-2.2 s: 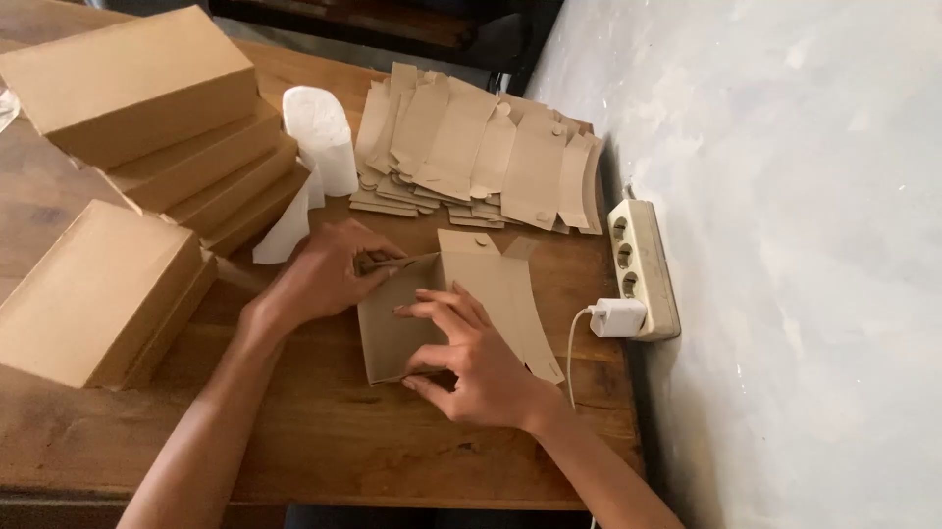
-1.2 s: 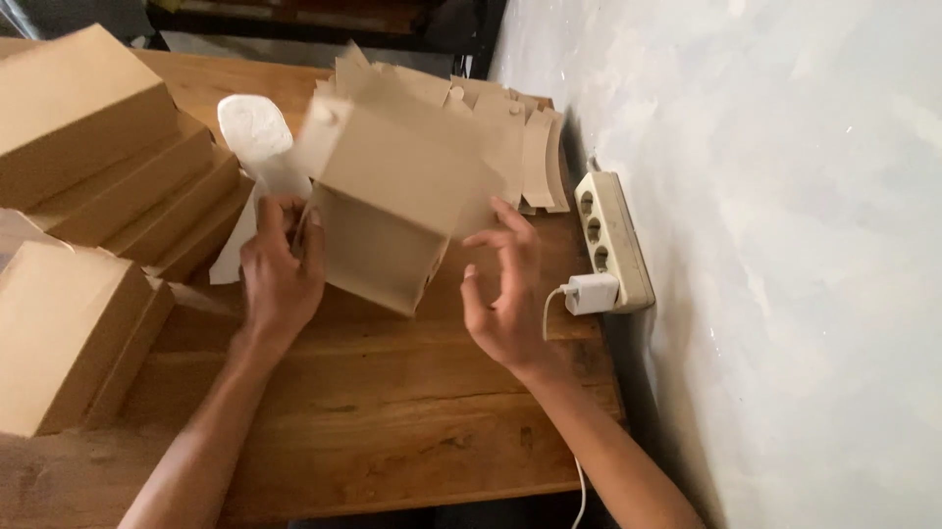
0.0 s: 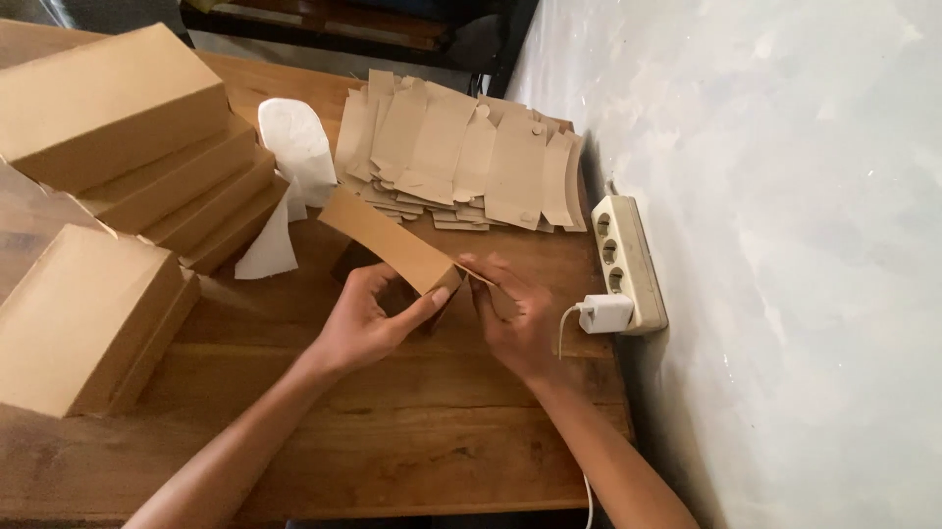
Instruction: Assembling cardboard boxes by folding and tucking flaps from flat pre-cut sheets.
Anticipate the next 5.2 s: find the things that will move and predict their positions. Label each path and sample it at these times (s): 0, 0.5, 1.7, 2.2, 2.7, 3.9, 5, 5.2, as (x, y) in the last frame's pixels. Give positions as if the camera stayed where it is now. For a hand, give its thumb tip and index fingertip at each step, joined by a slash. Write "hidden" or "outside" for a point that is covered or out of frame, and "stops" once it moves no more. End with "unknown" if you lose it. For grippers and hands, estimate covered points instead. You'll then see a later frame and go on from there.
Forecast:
brown cardboard box with tabbed lid: (397, 257) (409, 242) (391, 251) (393, 251) (399, 247) (396, 247) (431, 255) (431, 264)
left hand: (450, 288)/(450, 286) (429, 276)/(430, 272) (448, 289)/(451, 286) (447, 290)/(450, 287) (447, 291)/(448, 287) (437, 295)/(434, 291) (369, 224)/(320, 184) (370, 239)/(324, 180)
right hand: (472, 278)/(460, 265) (482, 270)/(481, 264) (471, 281)/(466, 277) (463, 284)/(465, 280) (463, 283)/(467, 281) (441, 297)/(465, 292) (470, 286)/(499, 278) (498, 271)/(514, 266)

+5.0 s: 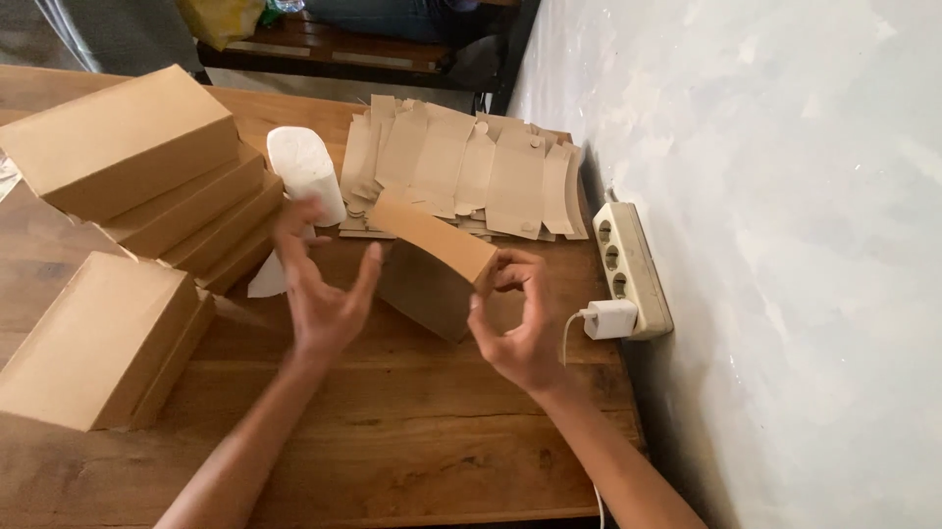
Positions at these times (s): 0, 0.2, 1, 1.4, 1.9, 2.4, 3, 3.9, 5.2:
brown cardboard box with tabbed lid: (430, 267) (432, 276) (475, 277) (484, 277) (485, 280) (483, 280) (473, 267) (486, 271) (484, 277)
left hand: (370, 241)/(323, 204) (373, 255)/(327, 201) (422, 299)/(411, 288) (439, 306)/(430, 299) (441, 306)/(439, 307) (432, 304)/(437, 312) (438, 319)/(450, 316) (445, 302)/(448, 300) (417, 271)/(419, 232)
right hand: (469, 296)/(496, 287) (496, 281)/(512, 275) (448, 312)/(456, 297) (467, 295)/(467, 295) (460, 301)/(462, 301) (460, 302)/(464, 305) (468, 298)/(471, 299) (459, 299)/(457, 297) (428, 340)/(414, 314)

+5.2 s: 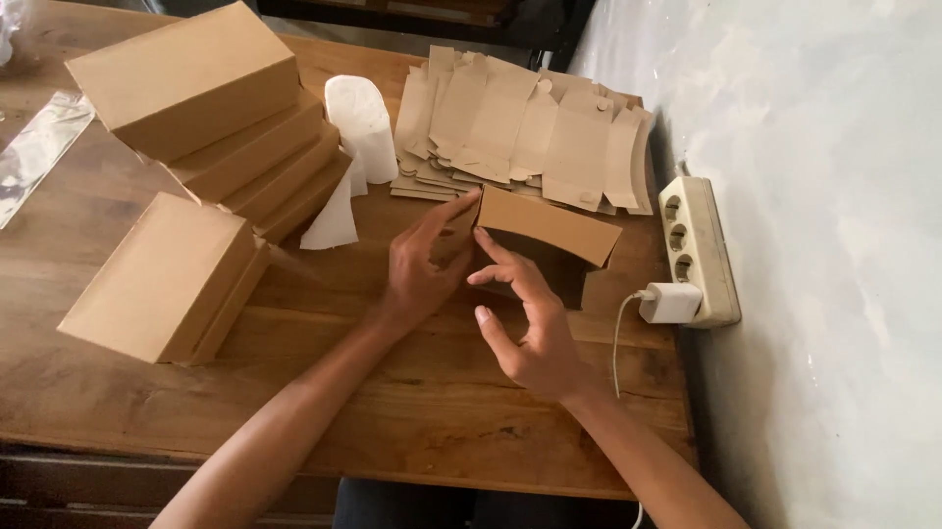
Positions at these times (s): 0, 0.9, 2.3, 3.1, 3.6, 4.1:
brown cardboard box with tabbed lid: (542, 247) (470, 249) (534, 207) (487, 223) (487, 223) (503, 221)
left hand: (470, 236)/(476, 194) (418, 194)/(421, 192) (519, 295)/(451, 189) (513, 290)/(473, 205) (515, 286)/(476, 210) (510, 274)/(448, 204)
right hand: (480, 308)/(467, 280) (526, 269)/(544, 218) (601, 228)/(623, 197) (522, 285)/(534, 251) (524, 277)/(535, 248) (550, 269)/(555, 248)

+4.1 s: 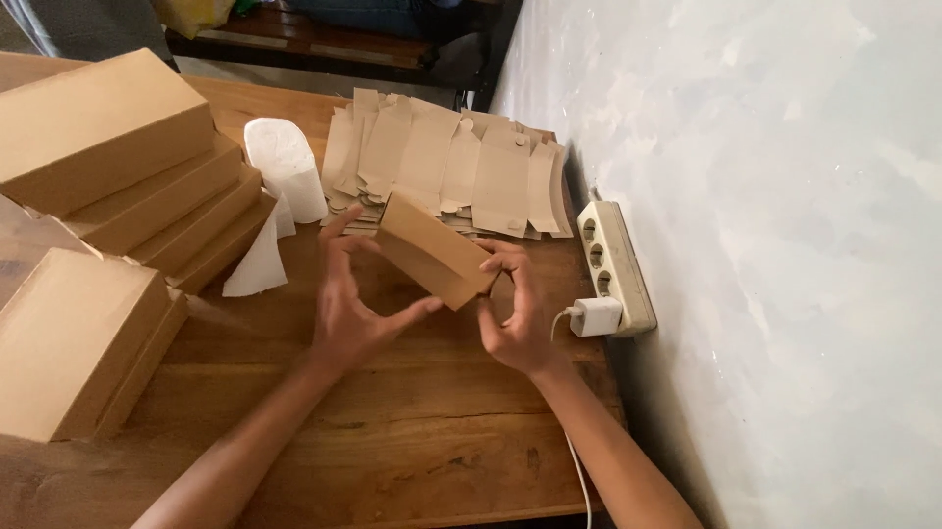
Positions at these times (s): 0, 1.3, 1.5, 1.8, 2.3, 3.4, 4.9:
brown cardboard box with tabbed lid: (434, 253) (410, 301) (409, 304) (368, 326) outside (73, 328) (73, 328)
left hand: (444, 303)/(378, 240) (405, 343)/(393, 252) (405, 375)/(401, 269) (371, 379)/(348, 300) outside (462, 225)/(449, 187) (438, 204)/(429, 209)
right hand: (483, 295)/(484, 275) (420, 340)/(440, 252) (420, 342)/(422, 270) (451, 302)/(430, 253) (432, 323)/(429, 284) (437, 320)/(429, 286) (444, 316)/(435, 286)

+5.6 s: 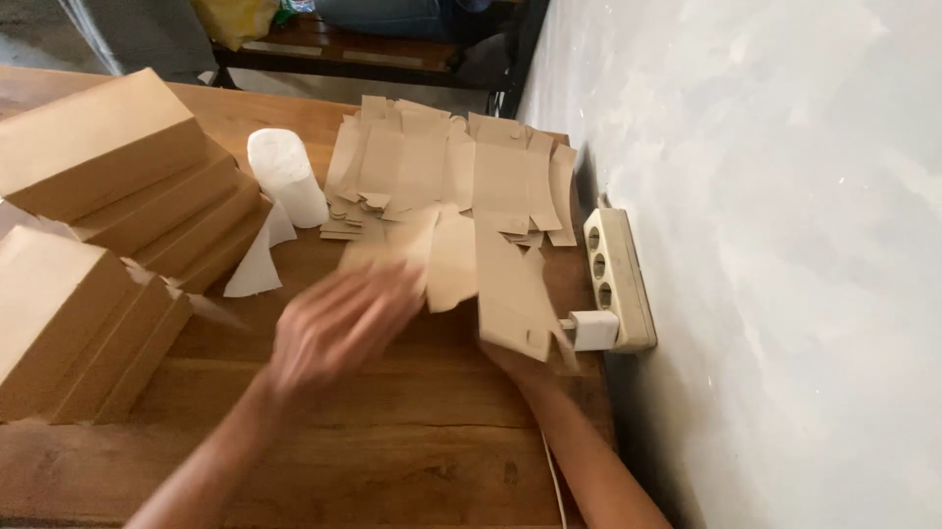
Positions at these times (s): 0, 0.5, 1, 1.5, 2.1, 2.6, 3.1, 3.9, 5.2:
flat pre-cut cardboard sheet: (456, 272) (400, 402) (405, 419) (371, 418) (371, 414) (373, 413) (374, 412) (380, 411) (371, 411)
left hand: (409, 302)/(411, 294) (348, 477)/(345, 464) (376, 473)/(374, 414) (371, 492)/(346, 384) (381, 500)/(378, 348) (380, 493)/(381, 347) (449, 461)/(445, 338) (464, 448)/(465, 340) (365, 485)/(346, 386)
right hand: (451, 285)/(453, 252) (510, 326)/(514, 281) (497, 353)/(496, 319) (372, 449)/(381, 380) (422, 417)/(447, 355) (465, 437)/(475, 385) (442, 439)/(459, 377) (488, 444)/(486, 416) (478, 464)/(500, 454)

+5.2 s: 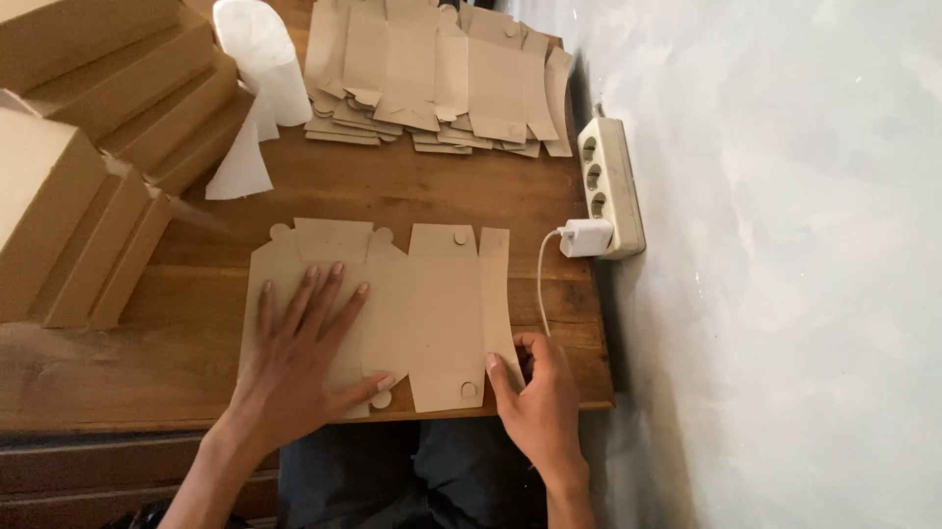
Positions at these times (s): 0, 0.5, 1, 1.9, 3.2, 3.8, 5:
left hand: (388, 380)/(365, 288) (402, 347)/(376, 262) (401, 309)/(373, 233) (424, 367)/(416, 289) (455, 354)/(450, 271) (449, 349)/(453, 272) (452, 347)/(451, 274)
right hand: (492, 358)/(510, 349) (456, 315)/(468, 267) (434, 302)/(464, 245) (462, 385)/(448, 355) (469, 296)/(484, 304) (475, 329)/(483, 344) (470, 315)/(481, 328)

